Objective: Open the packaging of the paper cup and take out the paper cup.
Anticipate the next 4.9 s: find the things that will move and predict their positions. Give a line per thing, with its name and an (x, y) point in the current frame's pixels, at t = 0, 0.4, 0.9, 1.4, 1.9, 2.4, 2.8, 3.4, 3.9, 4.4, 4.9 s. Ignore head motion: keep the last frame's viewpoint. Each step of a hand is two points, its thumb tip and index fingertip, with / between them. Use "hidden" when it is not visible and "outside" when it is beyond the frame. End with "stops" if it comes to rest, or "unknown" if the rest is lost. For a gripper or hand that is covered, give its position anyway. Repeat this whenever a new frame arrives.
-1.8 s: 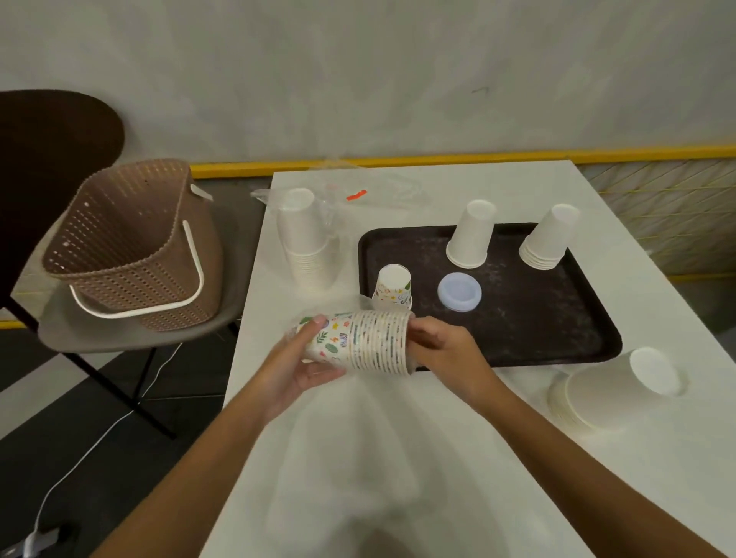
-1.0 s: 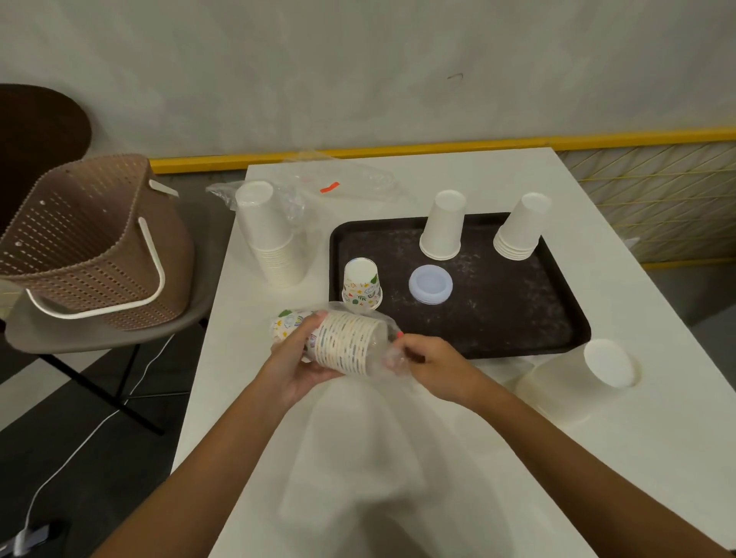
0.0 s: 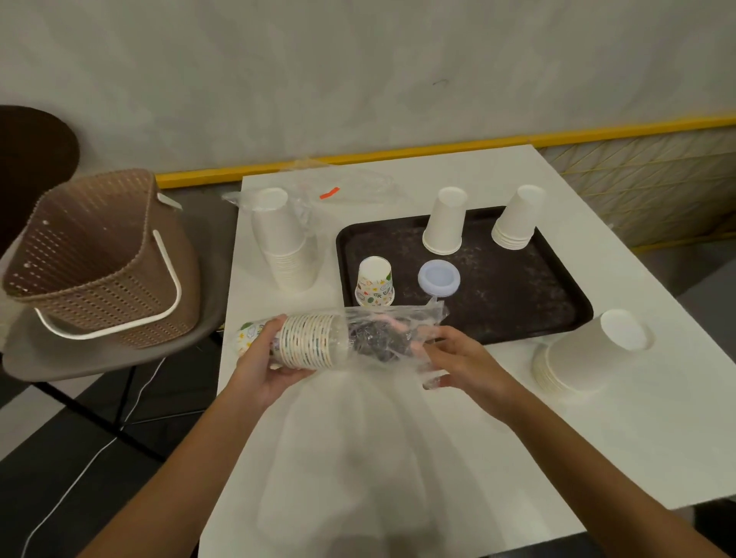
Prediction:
stack of floral patterned paper cups: (294, 341) (297, 334) (360, 320) (461, 347) (475, 369) (482, 390) (495, 376) (488, 381) stops
clear plastic sleeve with orange mark: (359, 338) (361, 334) (398, 338) (462, 373) (479, 357) (495, 347) (512, 333) (536, 253) (490, 151) (403, 100) (362, 134)
left hand: (291, 318)/(289, 323) (290, 314)/(288, 319) (365, 303)/(316, 286) (497, 365)/(472, 297) (502, 354)/(465, 275) (515, 402)/(490, 340) (514, 390)/(514, 322) (519, 342)/(520, 314) (435, 214)/(437, 220) (327, 97)/(318, 98) (311, 87)/(302, 54)
right hand: (411, 343)/(410, 336) (452, 345)/(445, 342) (468, 320)/(463, 304) (473, 332)/(474, 290) (494, 307)/(506, 306) (518, 278)/(531, 284) (546, 269)/(556, 281) (585, 100)/(620, 116) outside (504, 62)/(496, 36) (428, 129)/(427, 116)

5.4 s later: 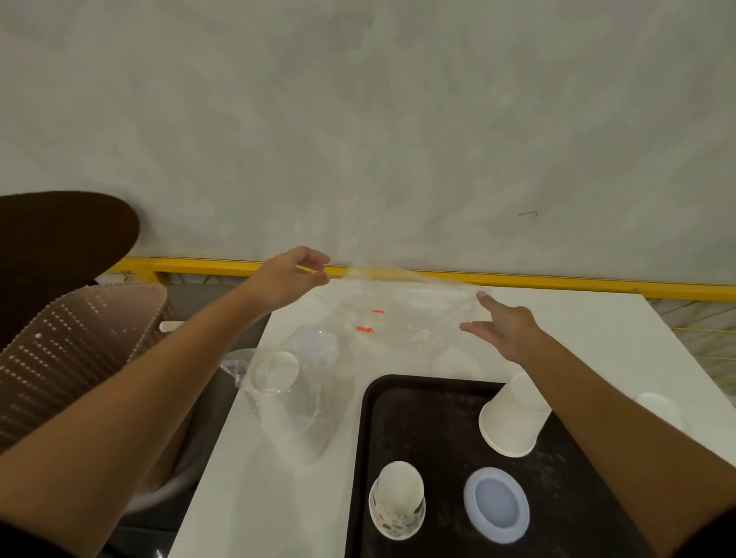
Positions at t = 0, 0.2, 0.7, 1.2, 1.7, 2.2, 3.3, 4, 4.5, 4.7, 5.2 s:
stack of white paper cups: (289, 406) (289, 406) (281, 427) (234, 455) (250, 462) (297, 498) (284, 436) (289, 433) (260, 439) (282, 431) (244, 412)
clear plastic cup sleeve: (283, 396) (283, 396) (278, 425) (218, 459) (233, 475) (276, 520) (266, 491) (282, 482) (268, 496) (278, 477) (255, 459)
left hand: (328, 271)/(330, 258) (321, 283)/(320, 277) (287, 446)/(289, 369) (171, 480)/(149, 430) (173, 471)/(202, 447) (253, 509)/(288, 483) (257, 459)/(251, 428) (260, 446)/(274, 435) (234, 458)/(239, 442) (248, 449)/(261, 431) (198, 432)/(207, 418)
right hand: (474, 295)/(482, 308) (462, 304)/(475, 313) (409, 361)/(428, 354) (355, 451)/(354, 433) (282, 538)/(286, 486) outside/(304, 528) outside outside/(345, 511) outside outside/(345, 542) (388, 516)/(379, 515)

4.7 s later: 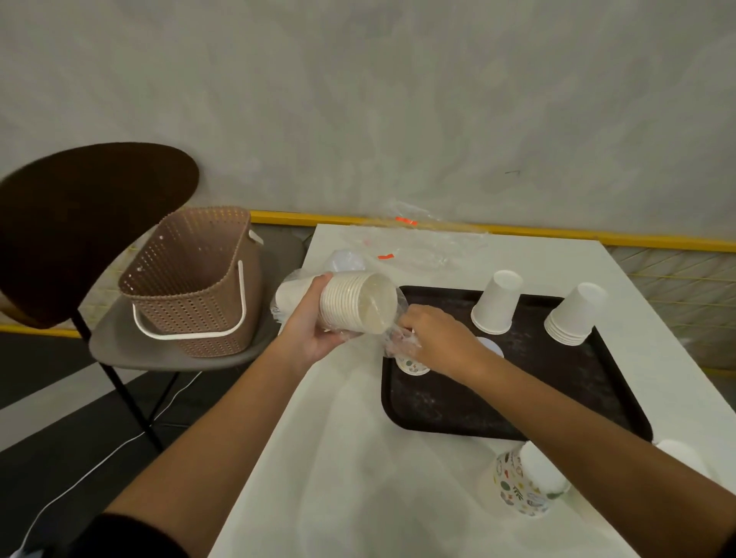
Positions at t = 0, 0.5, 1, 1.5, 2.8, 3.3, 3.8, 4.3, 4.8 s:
stack of white paper cups: (339, 301) (311, 290) (409, 362) (470, 435) (459, 458) stops
clear plastic cup sleeve: (350, 306) (338, 295) (411, 371) (465, 433) (500, 309) (489, 219) (446, 199) (420, 245) (422, 237)
stack of translucent plastic lids: (344, 262) (344, 262) (344, 262) (344, 262) (344, 262) (344, 262) (344, 262) (353, 260) (344, 285)
clear plastic lid sleeve: (344, 260) (344, 260) (344, 260) (344, 260) (344, 260) (344, 260) (344, 260) (354, 258) (346, 283)
left hand: (340, 274)/(337, 281) (313, 261)/(300, 276) (435, 402)/(381, 326) (482, 487)/(461, 393) (486, 394)/(494, 363) (417, 244)/(418, 243) (387, 204)/(377, 176) (368, 266)/(343, 233) (357, 299)/(342, 268)
right hand: (386, 340)/(395, 329) (422, 307)/(417, 310) (415, 313)/(439, 297) (451, 404)/(469, 374) (510, 168)/(531, 179) (571, 162)/(567, 145) (517, 201)/(525, 192) (475, 239)/(485, 243) (463, 226)/(468, 219)

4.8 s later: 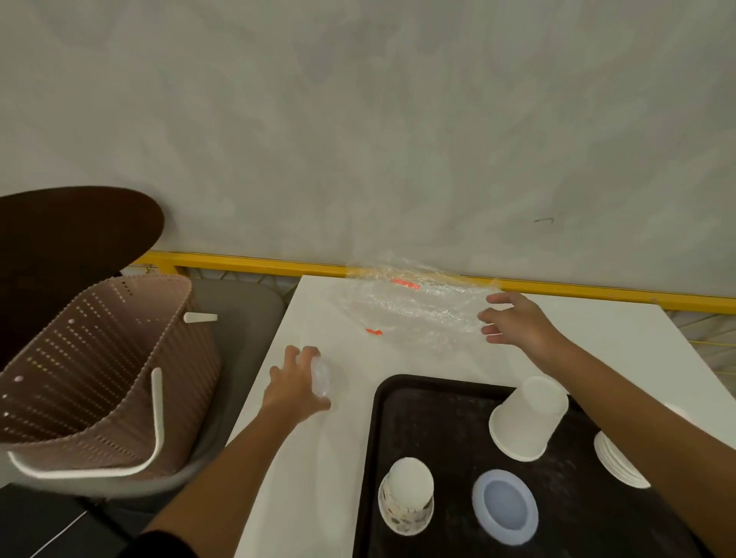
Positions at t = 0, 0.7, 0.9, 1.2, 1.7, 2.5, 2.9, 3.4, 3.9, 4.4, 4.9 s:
stack of translucent plastic lids: (316, 377) (298, 395) (281, 414) (235, 488) (195, 551) (206, 535) (226, 524) (226, 519) (218, 506) (269, 499) (304, 474)
clear plastic lid sleeve: (319, 375) (302, 414) (317, 445) (326, 461) (319, 479) outside (356, 518) (334, 529) (322, 532) outside outside
left hand: (332, 400)/(315, 352) (287, 386)/(293, 343) (276, 392)/(294, 373) (233, 459)/(258, 442) (196, 525)/(219, 508) (189, 505)/(232, 513) (213, 501)/(255, 487) (216, 488)/(243, 481) (189, 476)/(226, 480) (224, 458)/(274, 460) (255, 452)/(287, 445)
right hand: (477, 313)/(484, 298) (314, 446)/(326, 422) (338, 485)/(345, 444) (450, 447)/(447, 418) (436, 465)/(425, 461) (515, 549)/outside outside/(497, 545) (508, 538)/(510, 513) outside outside/(368, 510) (378, 481)/(371, 445)

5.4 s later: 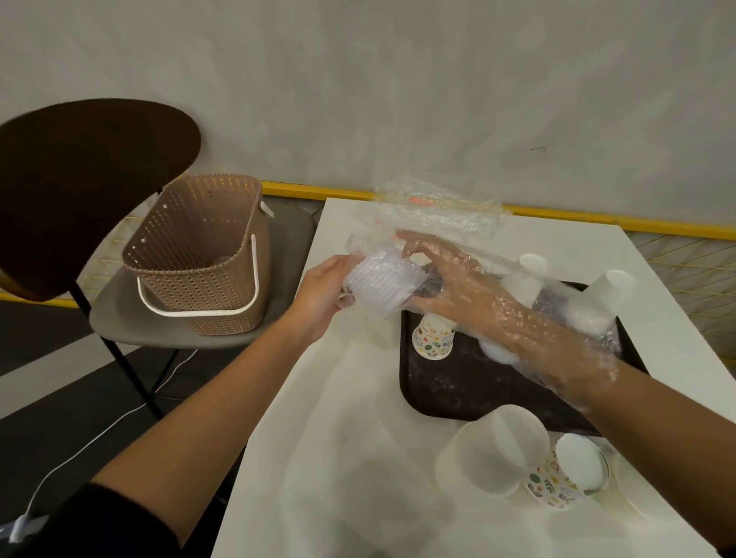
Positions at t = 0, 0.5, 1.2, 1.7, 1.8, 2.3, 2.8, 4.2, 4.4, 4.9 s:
stack of translucent plastic lids: (385, 280) (391, 290) (454, 271) (445, 305) (420, 312) (348, 318) (345, 363) (346, 383) stops
clear plastic lid sleeve: (483, 308) (472, 304) (349, 252) (284, 246) (290, 252) (300, 275) (301, 284) (331, 206) (380, 211) (423, 198)
left hand: (362, 257)/(369, 267) (341, 268)/(348, 281) (227, 226)/(247, 226) (205, 233)/(216, 237) (225, 238)/(233, 246) (283, 278)/(282, 285) (279, 289)/(278, 293) (262, 194)/(261, 197) (307, 202)/(311, 203) (364, 189)/(370, 192)
right hand: (387, 302)/(386, 240) (391, 309)/(398, 257) (458, 267)/(455, 263) (441, 314)/(452, 276) (413, 324)/(422, 280) (341, 340)/(348, 291) (338, 379)/(345, 345) (421, 184)/(420, 182) (474, 178)/(469, 176) (503, 199)/(494, 193)

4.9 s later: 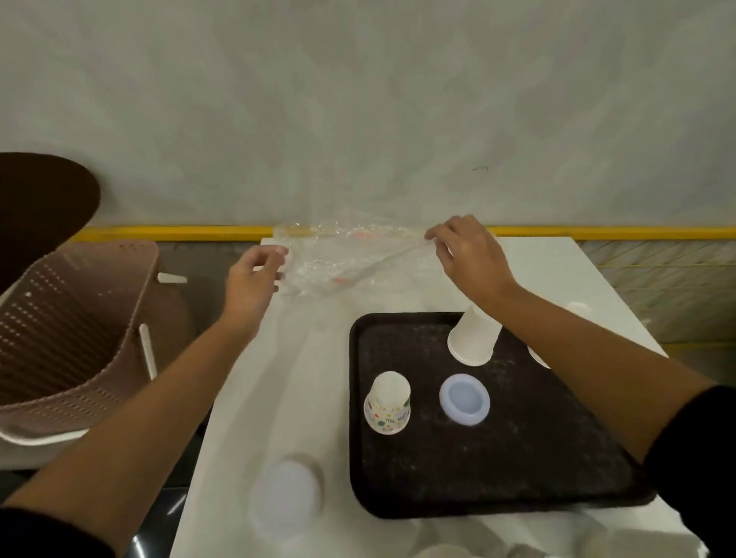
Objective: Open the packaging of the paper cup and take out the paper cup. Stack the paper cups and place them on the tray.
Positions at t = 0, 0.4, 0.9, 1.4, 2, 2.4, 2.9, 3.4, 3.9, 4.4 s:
clear plastic lid sleeve: (351, 255) (339, 239) (345, 255) (321, 308) stops
left hand: (280, 249)/(288, 253) (267, 221)/(271, 226) (294, 263)/(297, 264) (307, 299)/(312, 288) (406, 440)/(423, 435) (350, 533)/(373, 530) outside outside/(446, 546) outside/(453, 552) outside/(476, 557)
right hand: (444, 244)/(433, 238) (401, 239)/(393, 225) (382, 265)/(378, 244) (426, 275)/(428, 246) (558, 467)/(545, 422) outside/(551, 499) outside/(535, 492) outside/(470, 538) outside/(459, 539) outside/(480, 557)

